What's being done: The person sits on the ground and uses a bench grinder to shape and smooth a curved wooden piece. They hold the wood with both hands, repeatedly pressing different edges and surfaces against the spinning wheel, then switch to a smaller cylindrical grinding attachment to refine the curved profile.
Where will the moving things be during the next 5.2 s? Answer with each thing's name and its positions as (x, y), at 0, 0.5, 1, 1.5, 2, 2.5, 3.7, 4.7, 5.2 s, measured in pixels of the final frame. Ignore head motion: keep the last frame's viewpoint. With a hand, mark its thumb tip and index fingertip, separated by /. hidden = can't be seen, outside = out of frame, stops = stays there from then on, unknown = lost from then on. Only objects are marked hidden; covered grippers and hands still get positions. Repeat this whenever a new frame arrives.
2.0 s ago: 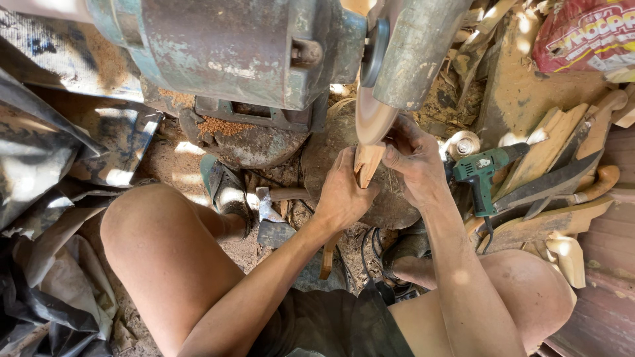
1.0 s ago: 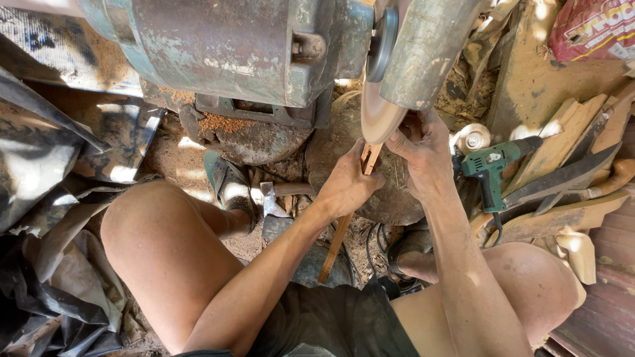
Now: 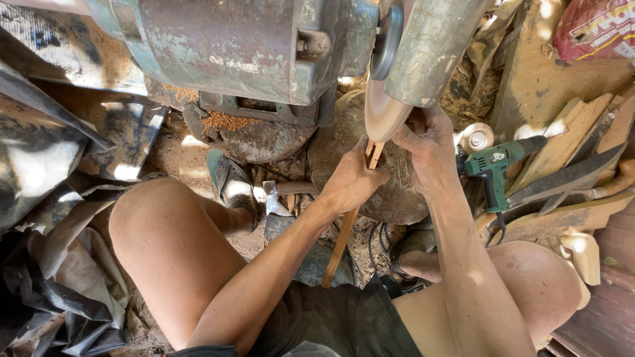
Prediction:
curved wooden sheath piece: (372, 164) (371, 168) (381, 181) (368, 170) (370, 167) (369, 173) (358, 183) (342, 209) (339, 213)
left hand: (384, 177)/(380, 153) (385, 183)/(379, 160) (382, 204)/(378, 163) (379, 184)/(377, 145) (380, 181)/(381, 156) (376, 186)/(369, 145) (364, 201)/(358, 168) (373, 208)/(347, 168) (386, 223)/(369, 176)
right hand: (391, 127)/(397, 97) (389, 136)/(400, 100) (401, 174)/(414, 128) (386, 144)/(401, 107) (388, 136)/(404, 93) (390, 154)/(390, 109) (372, 171)/(372, 129) (414, 196)/(405, 151) (423, 183)/(423, 161)

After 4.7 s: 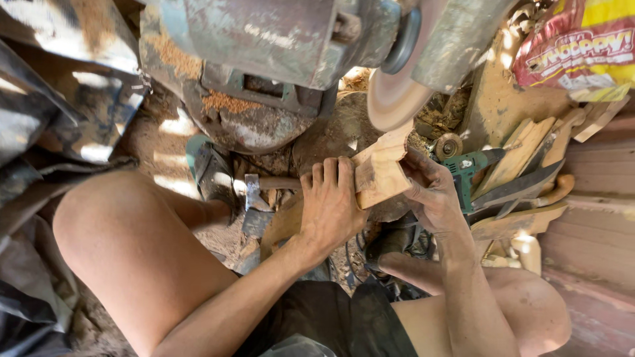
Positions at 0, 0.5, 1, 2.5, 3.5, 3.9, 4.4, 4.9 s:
curved wooden sheath piece: (337, 198) (333, 203) (380, 193) (427, 175) (400, 135) (392, 137) stops
left hand: (366, 199)/(344, 160) (376, 214)/(363, 169) (382, 223)/(362, 184) (395, 218)/(386, 201) (391, 196)/(349, 157) (387, 188)/(352, 149) (390, 179)/(356, 147) (378, 184)/(358, 153)
right hand: (408, 187)/(398, 148) (415, 176)/(413, 158) (505, 170)/(460, 147) (453, 143)/(440, 133) (440, 80)/(415, 71) (434, 75)/(416, 68) (435, 67)/(427, 61) (438, 63)/(430, 54)

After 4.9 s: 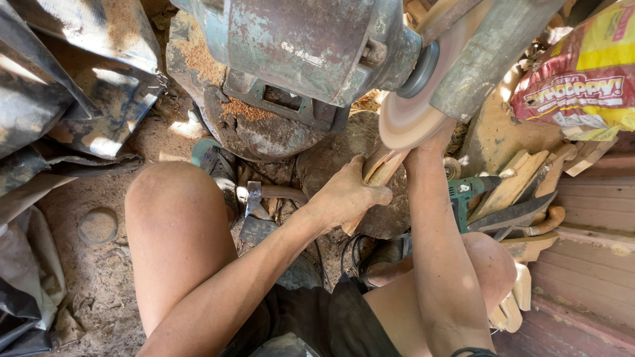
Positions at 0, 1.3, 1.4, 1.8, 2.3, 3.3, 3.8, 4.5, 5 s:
curved wooden sheath piece: (399, 154) (416, 161) (417, 161) (419, 160) (415, 159) (413, 164) (413, 162) (407, 160) (397, 159)
left hand: (386, 200)/(366, 169) (378, 223)/(359, 162) (382, 226)/(360, 165) (385, 228)/(360, 167) (392, 223)/(359, 170) (399, 219)/(363, 168) (398, 217)/(359, 166) (393, 210)/(353, 161) (392, 200)/(358, 166)
right hand: (448, 91)/(439, 81) (474, 115)/(453, 99) (475, 116)/(454, 98) (476, 111)/(454, 93) (471, 104)/(455, 86) (475, 99)/(461, 85) (464, 100)/(451, 91) (449, 98)/(445, 90) (434, 90)/(431, 82)

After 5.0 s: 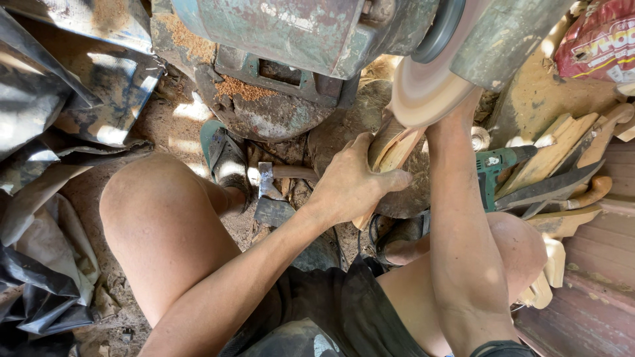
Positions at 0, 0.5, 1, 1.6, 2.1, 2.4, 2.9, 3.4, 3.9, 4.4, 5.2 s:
curved wooden sheath piece: (414, 134) (407, 133) (404, 134) (426, 132) (409, 131) (405, 134) (406, 133) (424, 135) (428, 129) (408, 131) (406, 133)
left hand: (407, 182)/(369, 143) (402, 176)/(373, 141) (395, 179)/(367, 142) (406, 187)/(376, 145) (401, 177)/(372, 142) (397, 178)/(367, 140) (393, 180)/(367, 142) (393, 205)/(362, 150) (400, 195)/(369, 146) (401, 180)/(374, 142) (388, 186)/(362, 138)
right hand: (458, 48)/(456, 38) (452, 48)/(450, 38) (450, 46)/(446, 37) (484, 53)/(480, 44) (465, 49)/(456, 39) (460, 47)/(453, 38) (460, 48)/(449, 40) (491, 69)/(472, 52) (489, 57)/(473, 44) (450, 44)/(453, 31) (453, 50)/(453, 37)

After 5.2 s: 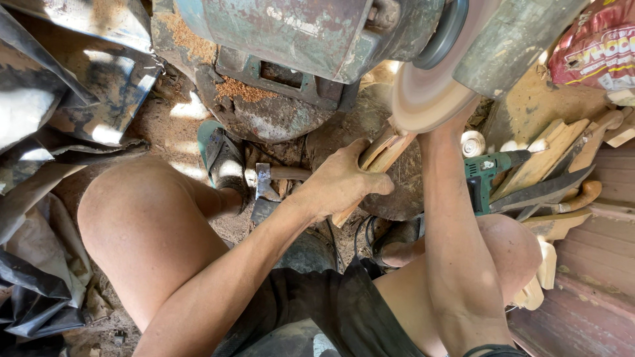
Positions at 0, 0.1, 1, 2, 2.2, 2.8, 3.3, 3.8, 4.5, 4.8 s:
curved wooden sheath piece: (405, 137) (405, 137) (418, 138) (420, 142) (431, 141) (436, 137) (446, 135) (439, 135) (416, 136) (412, 137)
left hand: (387, 190)/(361, 142) (380, 197)/(357, 147) (400, 191)/(375, 148) (388, 214)/(358, 159) (393, 220)/(361, 156) (404, 206)/(370, 150) (411, 212)/(381, 151) (418, 204)/(375, 149) (394, 192)/(374, 144) (391, 188)/(379, 150)
right hand: (452, 56)/(452, 43) (451, 64)/(451, 51) (488, 51)/(483, 42) (494, 82)/(479, 64) (514, 83)/(491, 63) (517, 69)/(505, 47) (537, 79)/(518, 51) (503, 66)/(489, 54) (482, 54)/(481, 43) (483, 54)/(481, 42)

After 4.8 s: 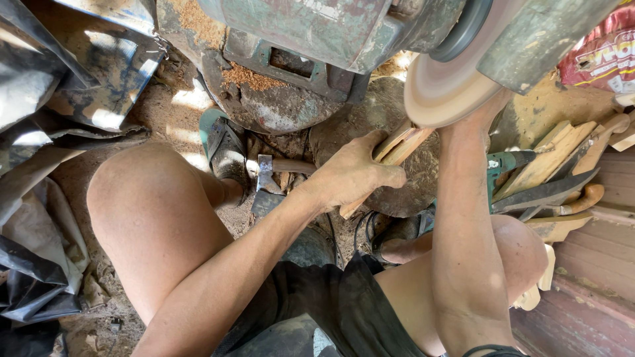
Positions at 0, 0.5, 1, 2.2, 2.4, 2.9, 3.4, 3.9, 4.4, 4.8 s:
curved wooden sheath piece: (421, 132) (420, 132) (430, 133) (423, 132) (431, 135) (420, 131) (417, 133) (430, 135) (452, 141) (450, 134)
left hand: (400, 183)/(387, 145) (389, 183)/(385, 150) (379, 197)/(371, 142) (385, 189)/(372, 139) (382, 198)/(370, 148) (394, 181)/(386, 144) (379, 185)/(369, 131) (364, 192)/(371, 152) (418, 213)/(377, 151) (427, 181)/(381, 143)
right hand: (498, 49)/(495, 37) (498, 60)/(493, 48) (518, 80)/(511, 61) (488, 58)/(486, 47) (499, 73)/(493, 56) (502, 46)/(494, 31) (496, 52)/(492, 39) (534, 88)/(515, 61) (542, 95)/(515, 67) (536, 64)/(511, 40)

